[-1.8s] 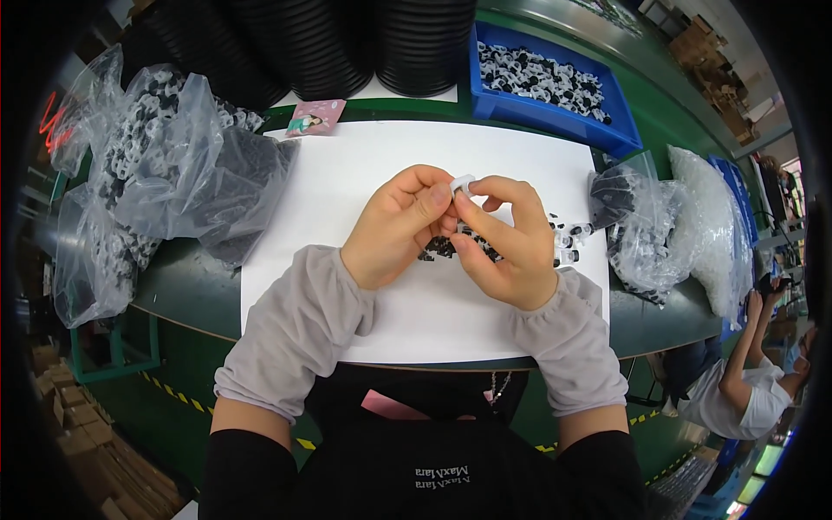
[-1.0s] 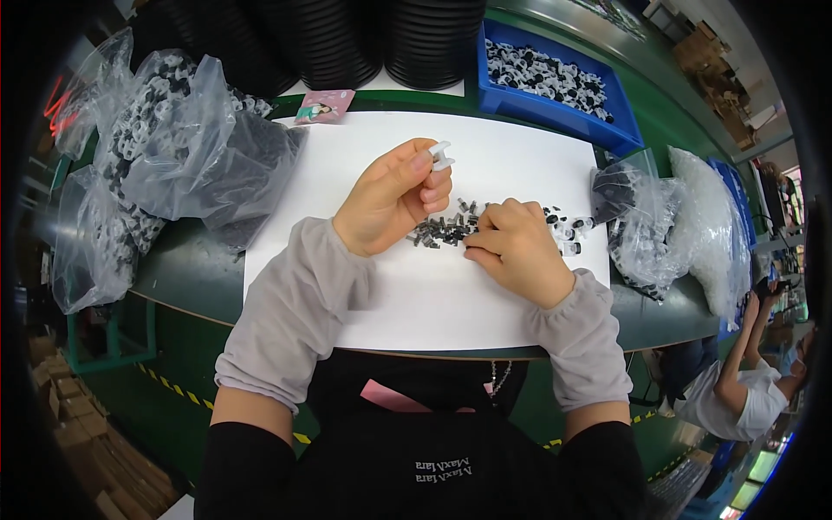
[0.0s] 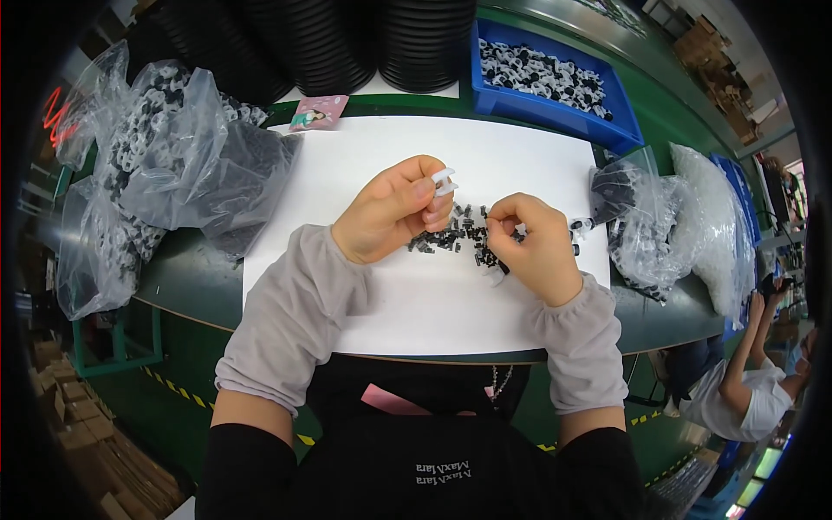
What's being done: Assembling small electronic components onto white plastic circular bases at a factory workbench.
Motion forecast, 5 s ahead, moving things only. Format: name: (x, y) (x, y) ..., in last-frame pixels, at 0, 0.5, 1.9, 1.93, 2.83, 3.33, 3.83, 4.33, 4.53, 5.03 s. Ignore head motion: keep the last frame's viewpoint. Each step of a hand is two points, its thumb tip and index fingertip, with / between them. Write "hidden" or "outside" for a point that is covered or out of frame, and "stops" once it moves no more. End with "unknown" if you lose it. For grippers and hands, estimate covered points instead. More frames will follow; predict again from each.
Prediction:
white plastic circular base: (443, 182) (475, 206) hidden hidden hidden hidden hidden hidden hidden hidden
white plastic circular base: hidden hidden hidden hidden hidden hidden (487, 184) (481, 179) (444, 157) (453, 155)
left hand: (425, 178)/(443, 186) (467, 219)/(465, 209) (480, 272)/(484, 201) (482, 278)/(484, 203) (421, 199)/(401, 151) (468, 200)/(458, 160) (467, 175)/(479, 161) (461, 171)/(472, 175) (429, 152)/(438, 156) (438, 144)/(450, 160)
right hand: (496, 230)/(493, 224) (492, 221)/(499, 216) (544, 240)/(580, 190) (538, 259)/(578, 206) (544, 207)/(554, 175) (532, 213)/(539, 184) (493, 200)/(491, 186) (483, 193)/(487, 189) (477, 210)/(475, 205) (469, 224)/(464, 220)

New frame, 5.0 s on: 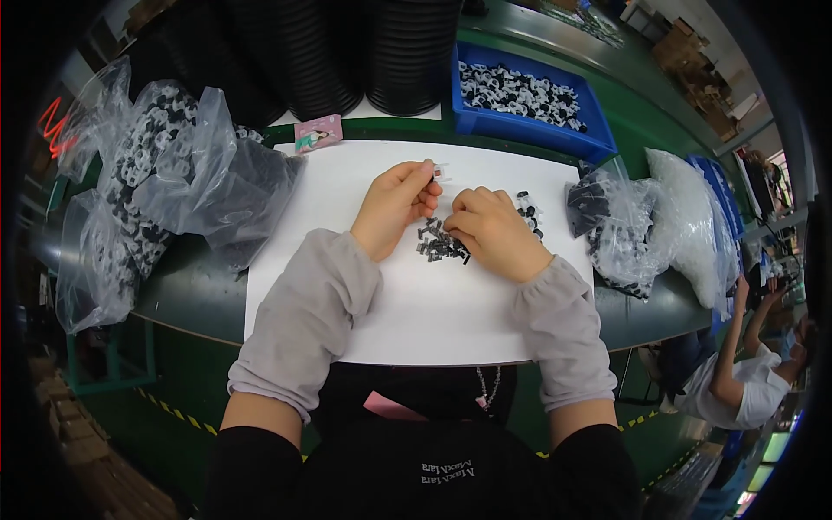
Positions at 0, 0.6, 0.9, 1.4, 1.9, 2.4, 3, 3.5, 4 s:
white plastic circular base: (439, 173) (451, 181) (469, 196) (477, 199) (450, 186) hidden hidden (479, 206) (482, 205)
left hand: (425, 163)/(437, 178) (435, 176)/(448, 182) (448, 190)/(463, 195) (458, 199)/(473, 201) (444, 188)/(444, 188) (458, 212)/(459, 202) (442, 209)/(442, 201) (461, 207)/(473, 205) (457, 204)/(473, 209)
right hand: (456, 236)/(452, 233) (478, 212)/(477, 203) (481, 214)/(485, 202) (480, 217)/(485, 206) (465, 219)/(464, 210) (474, 207)/(471, 198) (479, 206)/(478, 199) (481, 217)/(483, 209) (483, 225)/(487, 206)

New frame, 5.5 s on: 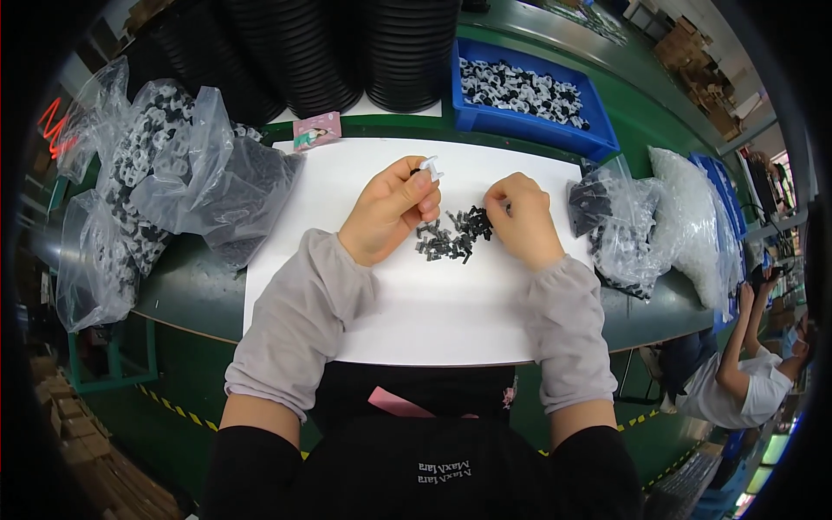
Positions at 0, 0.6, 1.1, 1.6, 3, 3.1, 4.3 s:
white plastic circular base: (429, 168) (462, 201) (467, 205) (464, 194) hidden hidden hidden
left hand: (423, 169)/(434, 173) (461, 217)/(461, 207) (471, 227)/(463, 207) (464, 211)/(458, 193) (447, 185)/(454, 179) (446, 185)/(453, 178) (443, 183)/(458, 195)
right hand: (493, 199)/(492, 197) (489, 213)/(482, 202) (482, 217)/(486, 211) (483, 218)/(480, 197) (508, 194)/(509, 187) (505, 197)/(506, 191) (472, 206)/(469, 196)

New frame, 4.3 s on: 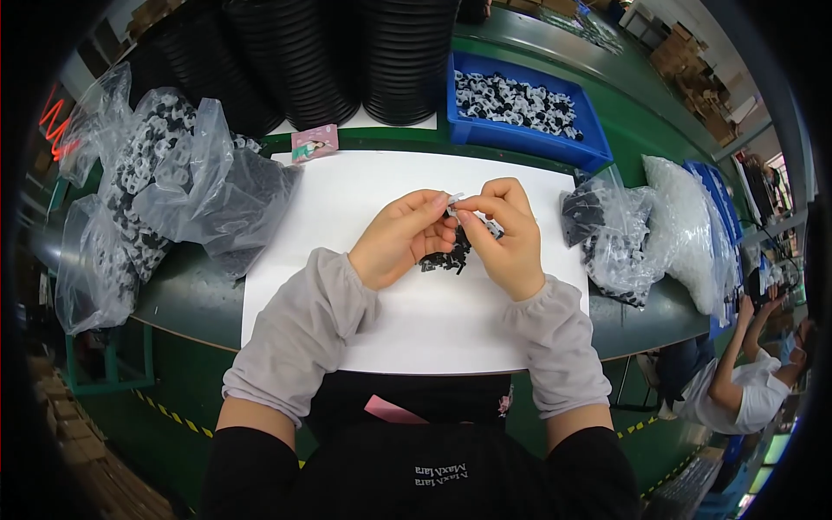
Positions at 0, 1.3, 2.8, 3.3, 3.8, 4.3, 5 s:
white plastic circular base: (454, 204) (443, 198) (425, 187) (429, 197) (454, 218) (458, 223) hidden
left hand: (437, 195)/(452, 206) (437, 202)/(446, 204) (411, 184)/(429, 192) (416, 196)/(430, 202) (448, 229)/(451, 224) (449, 234)/(446, 224) (406, 169)/(422, 171)
right hand: (465, 217)/(463, 208) (467, 234)/(445, 205) (447, 265)/(445, 261) (456, 246)/(453, 242) (470, 234)/(477, 224) (470, 231)/(483, 223) (510, 136)/(505, 134)

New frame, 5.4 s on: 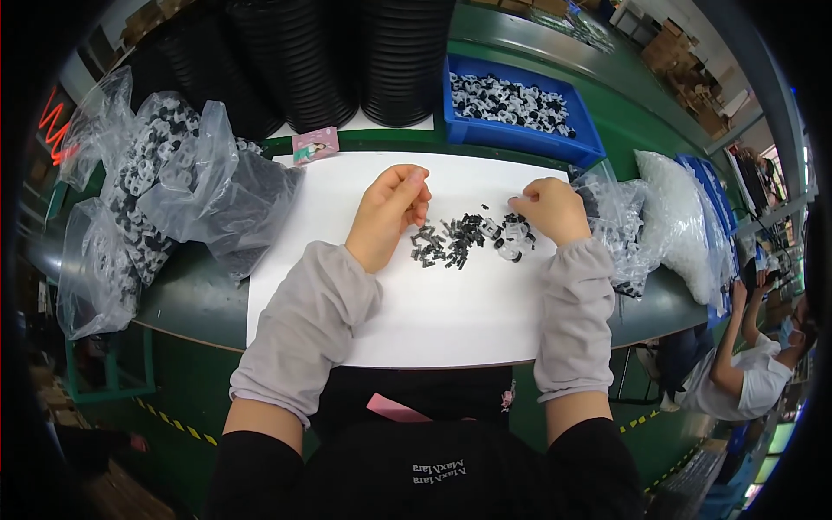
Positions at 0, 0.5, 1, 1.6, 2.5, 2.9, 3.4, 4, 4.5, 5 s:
white plastic circular base: hidden (426, 195) (427, 183) (446, 221) (432, 212) (449, 193) (448, 189) (440, 193) (423, 178) (423, 178)
left hand: (415, 171)/(428, 178) (428, 182)/(434, 187) (412, 171)/(428, 184) (443, 210)/(440, 201) (423, 179)/(438, 207) (434, 189)/(450, 197) (428, 187)/(440, 192) (439, 198)/(440, 197) (418, 181)/(429, 185) (418, 184)/(430, 184)
right hand: (517, 203)/(528, 199) (461, 213)/(461, 195) (453, 217)/(454, 213) (456, 209)/(456, 191) (450, 219)/(449, 212) (462, 207)/(463, 198) (449, 223)/(450, 196) (463, 227)/(445, 203) (446, 250)/(447, 248) (446, 242)/(448, 241)

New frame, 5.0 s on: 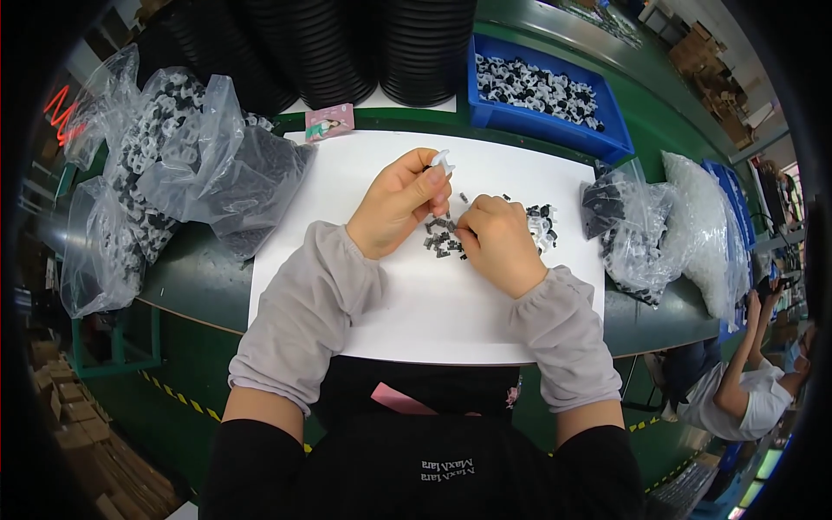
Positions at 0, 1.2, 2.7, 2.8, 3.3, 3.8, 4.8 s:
white plastic circular base: (442, 162) (469, 193) hidden hidden hidden hidden hidden
white plastic circular base: hidden hidden hidden hidden (444, 159) (449, 165) (469, 178)
left hand: (437, 168)/(449, 169) (468, 211)/(456, 190) (457, 176)/(459, 177) (465, 184)/(473, 191) (444, 162)/(444, 167) (439, 161)/(442, 164) (454, 176)/(463, 180)
right hand: (463, 231)/(465, 231) (484, 208)/(494, 198) (513, 216)/(521, 215) (507, 201)/(513, 203) (511, 194)/(511, 191) (475, 211)/(477, 210) (484, 218)/(477, 188)

